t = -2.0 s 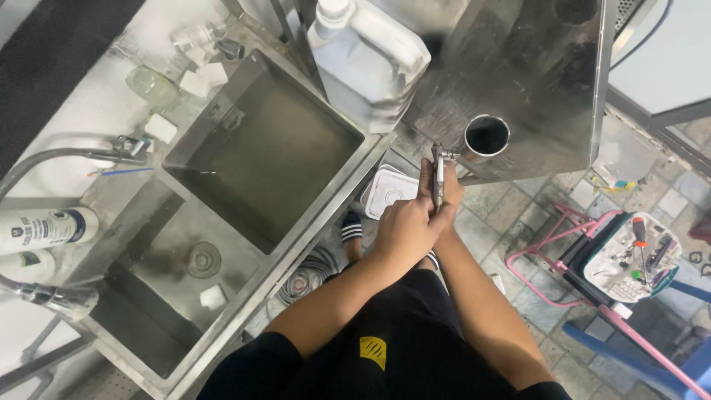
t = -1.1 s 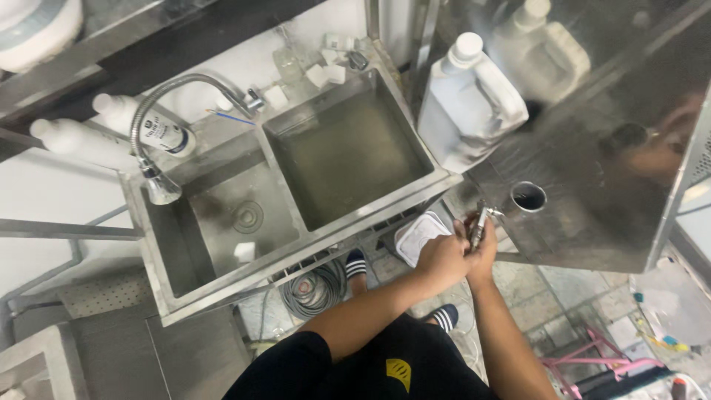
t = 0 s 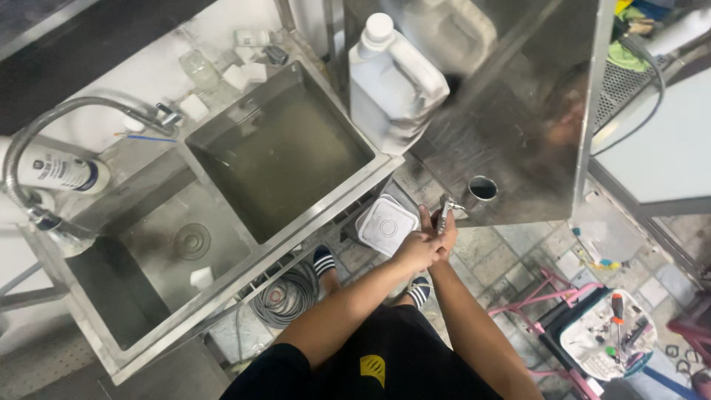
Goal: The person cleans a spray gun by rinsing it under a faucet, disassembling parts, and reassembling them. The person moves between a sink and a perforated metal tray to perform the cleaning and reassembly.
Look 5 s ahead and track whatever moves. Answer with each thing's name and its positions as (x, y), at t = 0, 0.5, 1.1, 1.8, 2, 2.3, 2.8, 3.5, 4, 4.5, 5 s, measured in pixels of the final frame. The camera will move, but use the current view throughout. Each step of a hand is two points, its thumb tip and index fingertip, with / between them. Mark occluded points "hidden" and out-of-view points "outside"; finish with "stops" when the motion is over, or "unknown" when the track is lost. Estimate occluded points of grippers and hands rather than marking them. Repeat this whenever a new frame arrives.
metal spray gun with cup: (444, 211) (443, 215) (445, 212) (448, 210) (448, 211) (443, 213) (363, 192) (524, 286) (699, 252) (665, 113) (634, 39)
small metal spray gun part: hidden hidden hidden hidden hidden (400, 248) (296, 242) (391, 251) (570, 285) (622, 205) (645, 90)
left hand: (447, 236)/(440, 249) (448, 239)/(441, 251) (449, 237)/(445, 254) (452, 240)/(440, 252) (444, 239)/(439, 251) (395, 242)/(404, 248) (295, 234)/(301, 240) (398, 254)/(403, 252) (576, 295)/(577, 285) (635, 209)/(628, 196) (658, 90)/(647, 83)
right hand: (420, 206)/(434, 214) (425, 205)/(437, 218) (430, 202)/(438, 211) (435, 199)/(442, 211) (435, 201)/(441, 212) (429, 207)/(432, 215) (354, 195)/(355, 205) (512, 280)/(506, 282) (686, 248)/(672, 257) (654, 111)/(653, 123) (626, 45)/(615, 54)

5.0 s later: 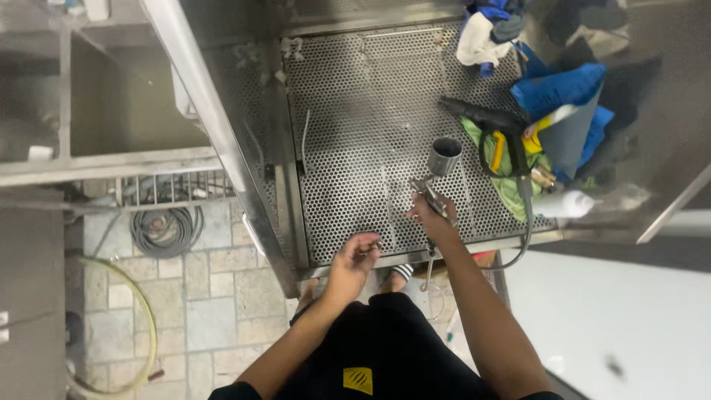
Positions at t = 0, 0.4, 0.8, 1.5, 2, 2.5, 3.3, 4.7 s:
metal spray gun with cup: (430, 196) (421, 182) (414, 177) (396, 177) (393, 188) (395, 198) (390, 192) (388, 183)
small metal spray gun part: (372, 246) (336, 215) (323, 213) (318, 214) (321, 216) (331, 197) (360, 172) (358, 172)
left hand: (380, 253)/(380, 240) (341, 221)/(335, 211) (331, 217)/(325, 210) (328, 217)/(321, 208) (330, 215)/(323, 208) (344, 188)/(344, 183) (361, 164)/(367, 160) (369, 168)/(371, 158)
right hand: (415, 196)/(412, 198) (407, 186)/(406, 191) (403, 180)/(402, 183) (384, 182)/(380, 184) (382, 190)/(380, 192) (380, 199)/(382, 203) (378, 195)/(381, 203) (376, 184)/(375, 180)

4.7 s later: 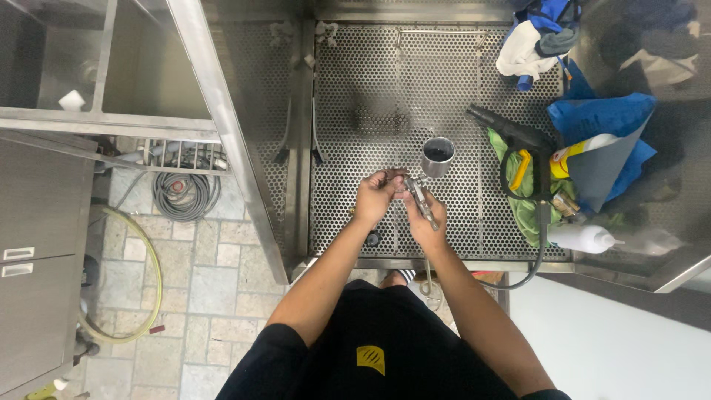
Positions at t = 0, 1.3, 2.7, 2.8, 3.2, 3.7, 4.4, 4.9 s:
metal spray gun with cup: (418, 194) (419, 194) (421, 206) stops
left hand: (400, 177)/(404, 167) (400, 175)/(404, 172) (388, 184)/(394, 185) (391, 187)/(395, 187) (393, 186)/(394, 188) (395, 186)/(397, 186) (390, 185)/(397, 169) (395, 181)/(404, 172)
right hand: (406, 194)/(405, 189) (405, 192)/(401, 189) (409, 208)/(405, 205) (408, 209)/(405, 205) (406, 209)/(403, 206) (403, 210)/(400, 207) (407, 207)/(404, 206) (408, 209)/(406, 208)

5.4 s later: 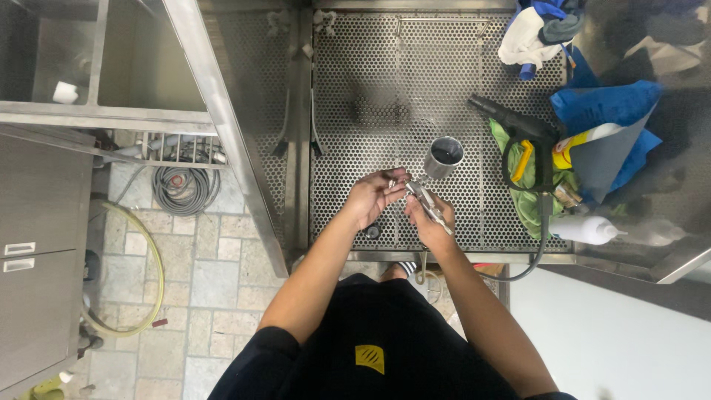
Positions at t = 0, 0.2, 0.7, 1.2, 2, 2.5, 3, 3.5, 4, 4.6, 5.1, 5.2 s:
left hand: (385, 178)/(402, 172) (393, 178)/(397, 171) (397, 184)/(401, 173) (400, 181)/(403, 179) (399, 176)/(405, 172) (399, 176)/(405, 172) (400, 173)/(402, 163) (401, 176)/(409, 172) stops

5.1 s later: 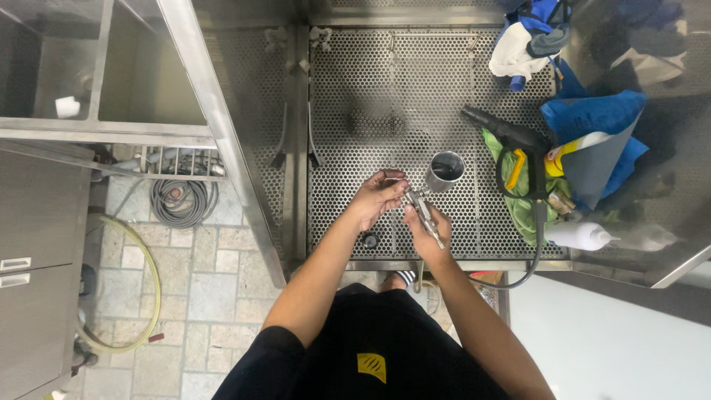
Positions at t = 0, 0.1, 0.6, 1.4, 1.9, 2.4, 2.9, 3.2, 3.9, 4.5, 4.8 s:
metal spray gun with cup: (422, 207) (423, 206) (424, 206) (441, 200) (438, 203) (440, 200) (441, 199) (440, 199) (441, 201) (437, 203) (436, 204)
small metal spray gun part: (394, 180) (395, 179) (398, 176) (399, 189) (408, 192) (408, 193) (409, 199) (407, 198) (399, 191) (393, 190) (391, 189)
left hand: (403, 184)/(404, 175) (402, 186)/(404, 174) (401, 185)/(407, 170) (410, 196)/(413, 186) (422, 199)/(421, 181) (427, 197)/(422, 193) (425, 200)/(428, 195) (424, 200)/(430, 197) (415, 190)/(419, 191) (408, 187)/(410, 193) (406, 188)/(409, 191)
right hand: (408, 208)/(408, 211) (409, 207)/(408, 209) (410, 208)/(408, 208) (440, 200)/(436, 203) (449, 196)/(442, 204) (450, 195)/(442, 208) (451, 195)/(442, 203) (450, 196)/(445, 207) (436, 202)/(437, 199) (426, 205)/(434, 203) (424, 207)/(430, 208)

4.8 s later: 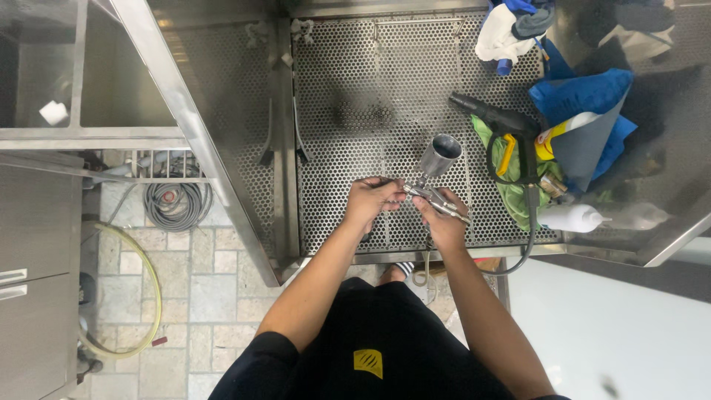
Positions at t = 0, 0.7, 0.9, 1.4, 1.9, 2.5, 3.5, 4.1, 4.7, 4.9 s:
metal spray gun with cup: (429, 196) (421, 209) (413, 214) (428, 216) (427, 217) (429, 214) (411, 199) stops
small metal spray gun part: (383, 183) hidden hidden hidden (399, 188) (398, 187) (382, 178) stops
left hand: (398, 181)/(401, 184) (402, 186)/(408, 195) (401, 187)/(408, 195) (400, 188)/(421, 198) (415, 185)/(417, 191) (410, 187)/(414, 187) (396, 176)/(398, 166) (396, 176)/(395, 172) stops
right hand: (417, 199)/(423, 199) (409, 211)/(423, 205) (403, 214)/(416, 208) (412, 221)/(427, 214) (412, 224)/(428, 215) (412, 214)/(418, 211) (399, 196)/(402, 204) (398, 196)/(400, 204) stops

